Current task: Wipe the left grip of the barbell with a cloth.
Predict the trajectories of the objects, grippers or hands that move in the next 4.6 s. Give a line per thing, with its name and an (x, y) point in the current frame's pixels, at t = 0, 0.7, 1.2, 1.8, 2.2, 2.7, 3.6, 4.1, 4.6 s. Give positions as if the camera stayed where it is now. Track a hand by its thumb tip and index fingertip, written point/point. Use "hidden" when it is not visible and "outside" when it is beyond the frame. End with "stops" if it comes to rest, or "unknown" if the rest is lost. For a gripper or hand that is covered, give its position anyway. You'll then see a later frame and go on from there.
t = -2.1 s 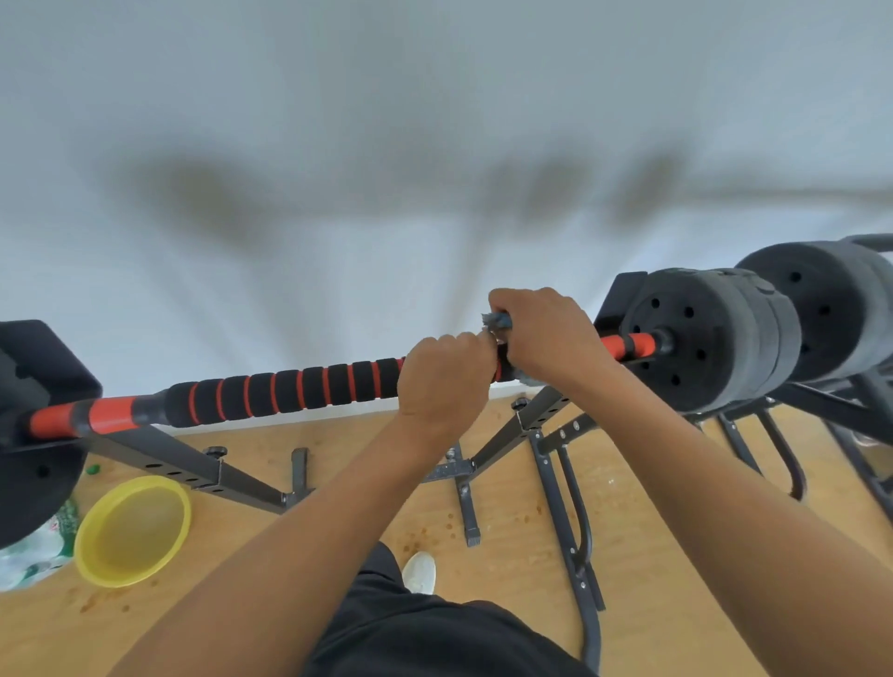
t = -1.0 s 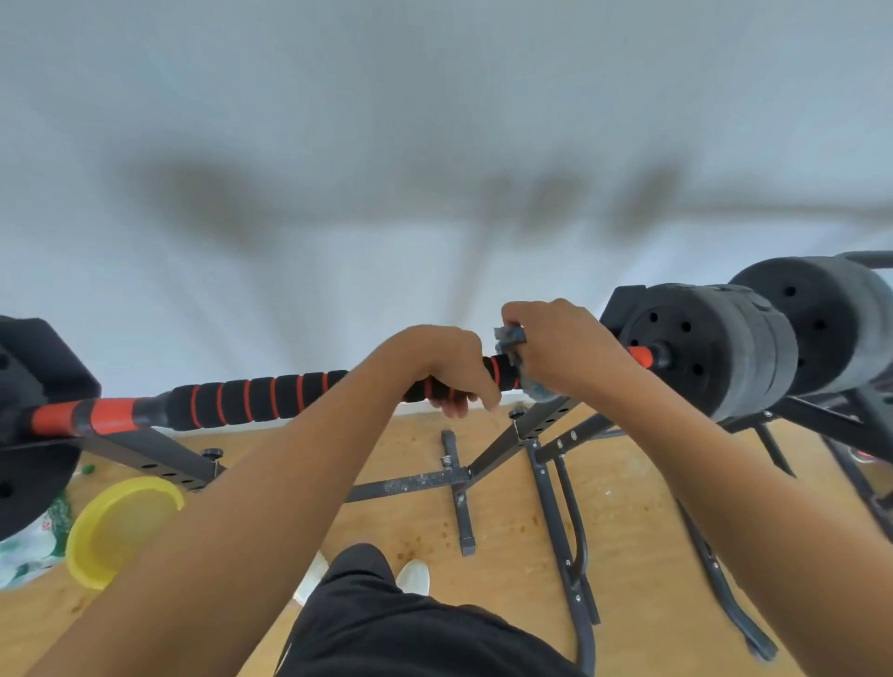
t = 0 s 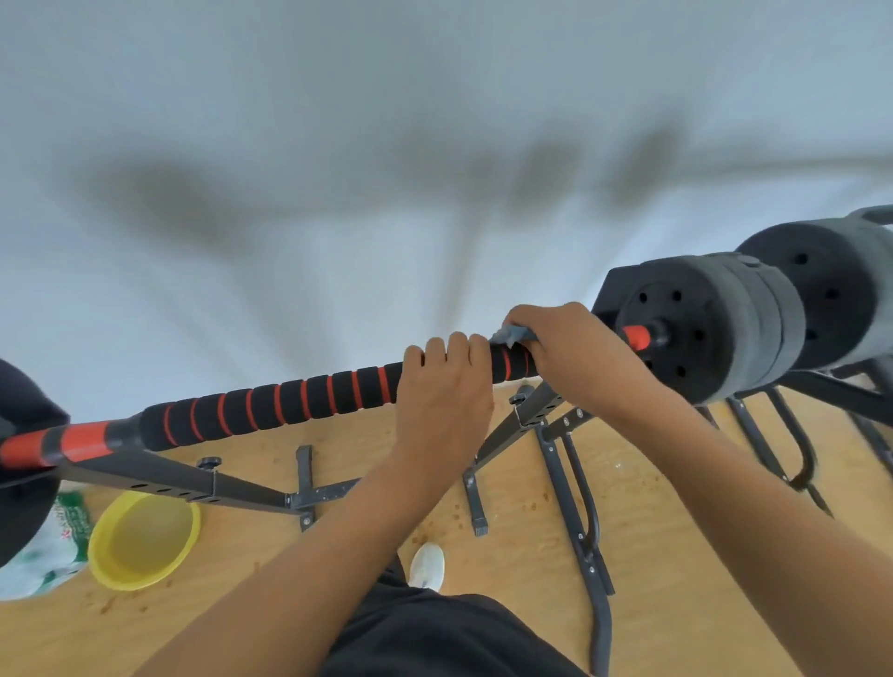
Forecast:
blue and grey striped cloth: (511, 336) (561, 372) (491, 332) (595, 478) (573, 438) (510, 464) (516, 433) (502, 440) (503, 475)
barbell with black and red grip: (356, 389) (356, 371) stops
left hand: (466, 384)/(461, 362) (494, 376)/(468, 356) (468, 350)/(464, 349) (506, 381)/(480, 353) (530, 427)/(547, 400) (434, 491)/(448, 479) (543, 350)/(553, 352) (413, 336)/(415, 329) (442, 478)/(440, 451)
right hand: (537, 338)/(513, 339) (591, 385)/(550, 347) (514, 343)/(509, 351) (623, 456)/(600, 445) (610, 413)/(569, 396) (570, 452)/(536, 424) (546, 468)/(534, 430) (587, 414)/(565, 360) (608, 435)/(609, 411)

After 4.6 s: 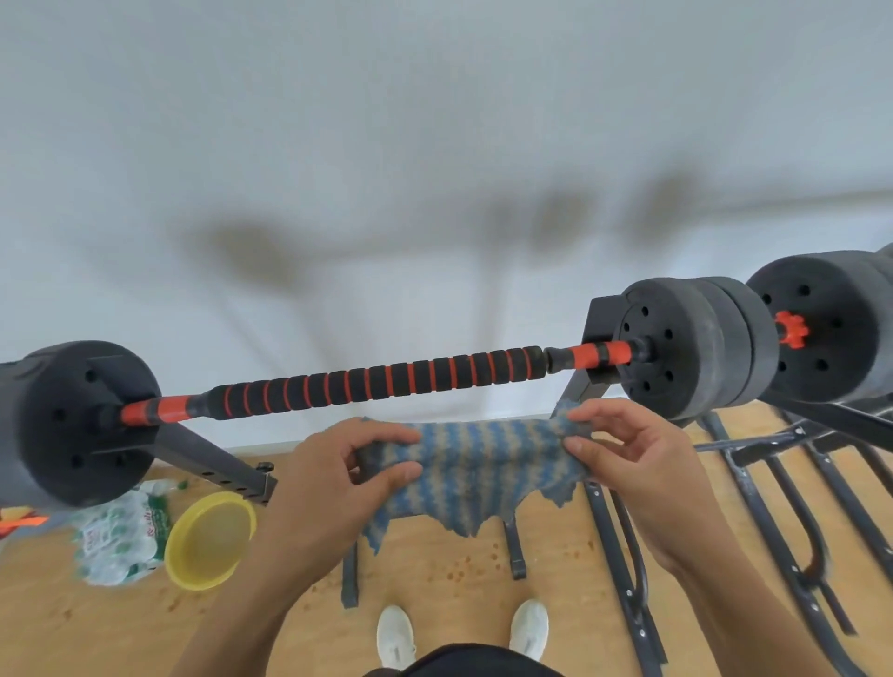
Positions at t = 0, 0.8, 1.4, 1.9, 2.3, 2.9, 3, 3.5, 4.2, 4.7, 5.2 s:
blue and grey striped cloth: (472, 466) (472, 466) (462, 452) (536, 428) (558, 455) (504, 313) (477, 344) (503, 357) (481, 347) (503, 387) (499, 352)
left hand: (418, 462)/(418, 440) (411, 444)/(406, 462) (513, 469)/(475, 448) (577, 499)/(574, 465) (585, 468)/(554, 391) (460, 405)/(453, 353) (449, 400)/(439, 372) (449, 392)/(437, 387) (456, 371)/(452, 377) (487, 405)/(456, 395) (470, 367)/(470, 368)
right hand: (572, 441)/(571, 419) (572, 425)/(570, 452) (554, 428)/(486, 439) (556, 431)/(517, 438) (559, 413)/(515, 415) (513, 321)/(498, 320) (493, 348)/(478, 357) (516, 398)/(478, 349) (502, 354)/(488, 360) (525, 413)/(501, 374) (518, 364)/(497, 363)

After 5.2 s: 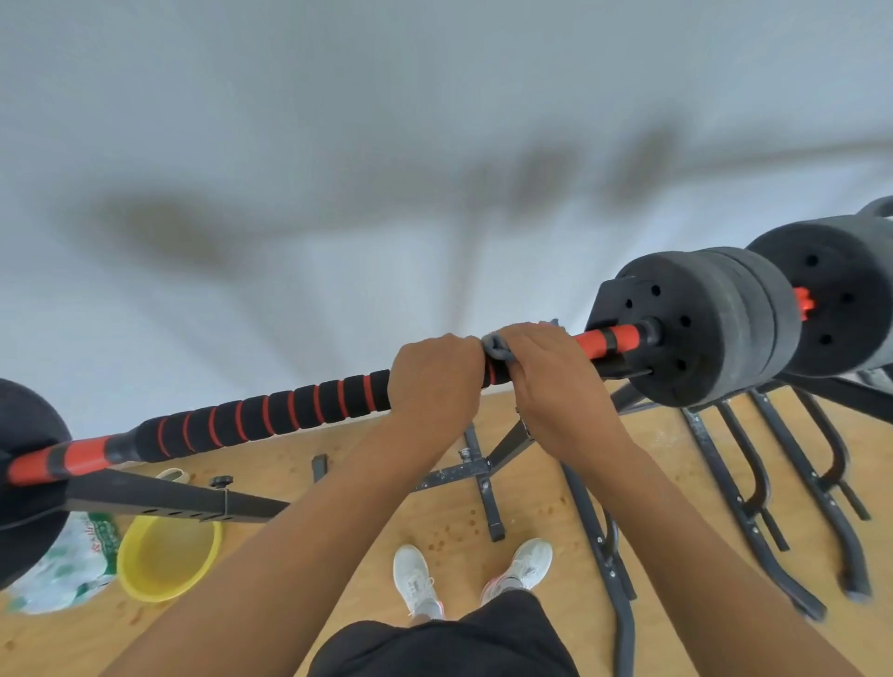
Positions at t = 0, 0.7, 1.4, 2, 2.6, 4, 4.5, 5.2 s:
blue and grey striped cloth: (498, 348) (551, 294) (518, 370) (500, 339) (529, 383) (542, 361) (471, 360) (552, 357)
left hand: (461, 364)/(462, 366) (488, 383)/(455, 367) (492, 409)/(463, 402) (467, 359)/(464, 360) (495, 393)/(462, 373) (401, 385)/(405, 369) (386, 424)/(340, 405) (517, 376)/(500, 364)
right hand: (520, 361)/(496, 360) (577, 295)/(555, 267) (524, 416)/(507, 369) (523, 359)/(501, 353) (553, 408)/(528, 371) (565, 381)/(542, 339) (539, 390)/(467, 342) (571, 369)/(549, 353)

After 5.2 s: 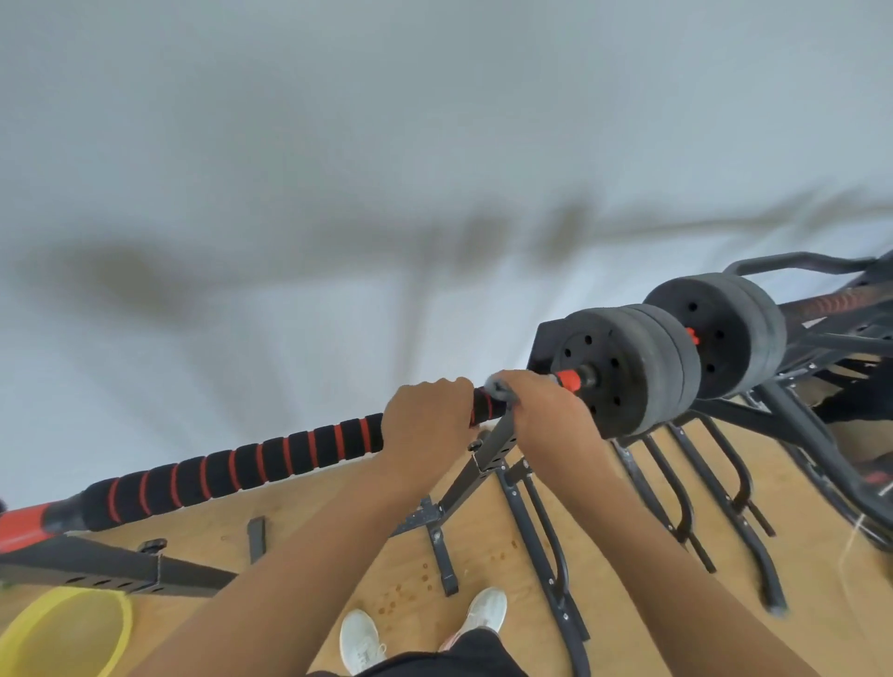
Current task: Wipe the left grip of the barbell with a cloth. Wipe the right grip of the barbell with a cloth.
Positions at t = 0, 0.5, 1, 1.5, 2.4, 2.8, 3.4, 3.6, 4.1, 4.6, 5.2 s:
blue and grey striped cloth: (500, 389) (519, 391) (543, 384) (528, 390) (559, 383) (535, 392) (551, 386) (551, 385) (553, 385) (581, 448) outside
barbell with black and red grip: (332, 444) (330, 452) (326, 449) (327, 454) (329, 453) (317, 455) (335, 451) (336, 450) (329, 451) (527, 401) (527, 401)
left hand: (470, 407)/(455, 397) (492, 417)/(468, 393) (531, 399)/(515, 416) (514, 401)/(504, 397) (525, 396)/(501, 400) (524, 400)/(502, 396) (533, 401)/(508, 410) (515, 420)/(507, 412) (523, 411)/(514, 400) (549, 434)/(548, 424) outside
right hand: (517, 399)/(497, 386) (530, 402)/(526, 410) (556, 398)/(540, 390) (542, 407)/(526, 401) (577, 396)/(570, 381) (553, 404)/(540, 405) (568, 396)/(554, 389) (555, 410)/(544, 383) (558, 403)/(548, 390) (611, 436)/(584, 418) outside

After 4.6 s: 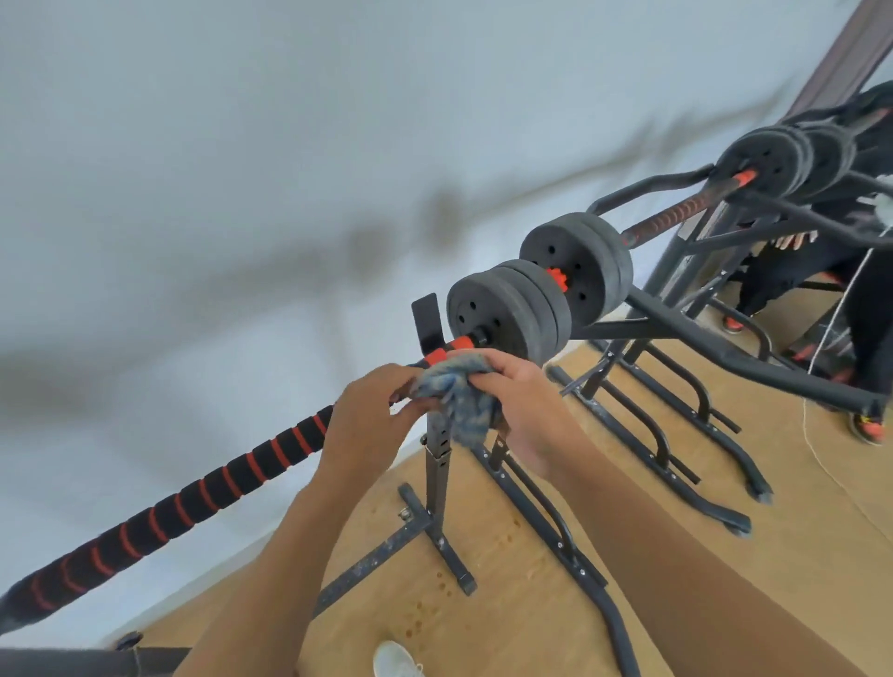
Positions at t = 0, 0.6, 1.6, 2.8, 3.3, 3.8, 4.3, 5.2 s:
blue and grey striped cloth: (458, 394) outside outside (693, 242) (618, 246) (618, 249) (635, 244) (637, 249)
barbell with black and red grip: (679, 211) (679, 211) (679, 211) (679, 211) (689, 200) (690, 206) (707, 203) (719, 213)
left hand: (431, 392)/(428, 383) outside outside (693, 230)/(672, 236) (622, 246)/(609, 243) (620, 261)/(615, 241) (635, 252)/(634, 246) (637, 248)/(648, 263)
right hand: (476, 374)/(448, 366) outside outside (693, 205)/(688, 204) (666, 227)/(662, 218) (660, 230)/(657, 224) (679, 221)/(658, 214) (692, 236)/(669, 223)

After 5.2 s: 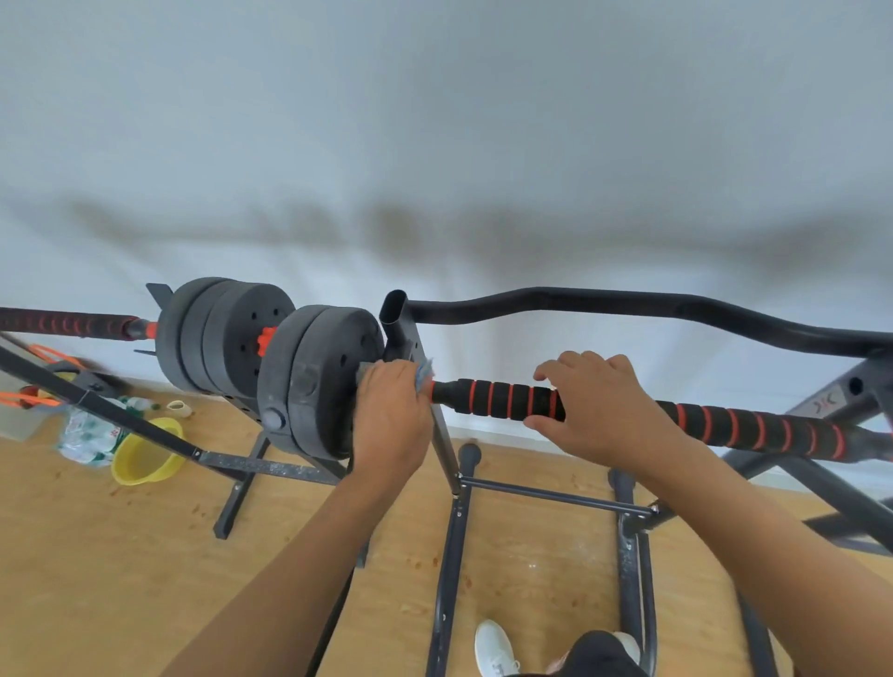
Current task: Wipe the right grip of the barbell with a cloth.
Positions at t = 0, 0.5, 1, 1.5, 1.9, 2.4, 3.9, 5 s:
blue and grey striped cloth: (416, 374) (411, 396) (443, 407) (490, 448) (574, 477) (572, 535) (473, 411) (501, 360)
barbell with black and red grip: (656, 417) (649, 437) (647, 451) (654, 456) (654, 456) (654, 456) (643, 429) (649, 400)
left hand: (421, 372)/(418, 400) (412, 401)/(417, 410) (463, 396)/(483, 384) (463, 410)/(498, 401) (518, 422)/(573, 427) (518, 462)/(569, 464) (460, 417)/(448, 413) (458, 398)/(450, 381)
right hand: (521, 413)/(534, 375) (522, 432)/(538, 398) (543, 449)/(539, 410) (492, 457)/(493, 380) (589, 506)/(563, 431) (689, 505)/(598, 495) (490, 421)/(472, 407) (515, 368)/(490, 352)

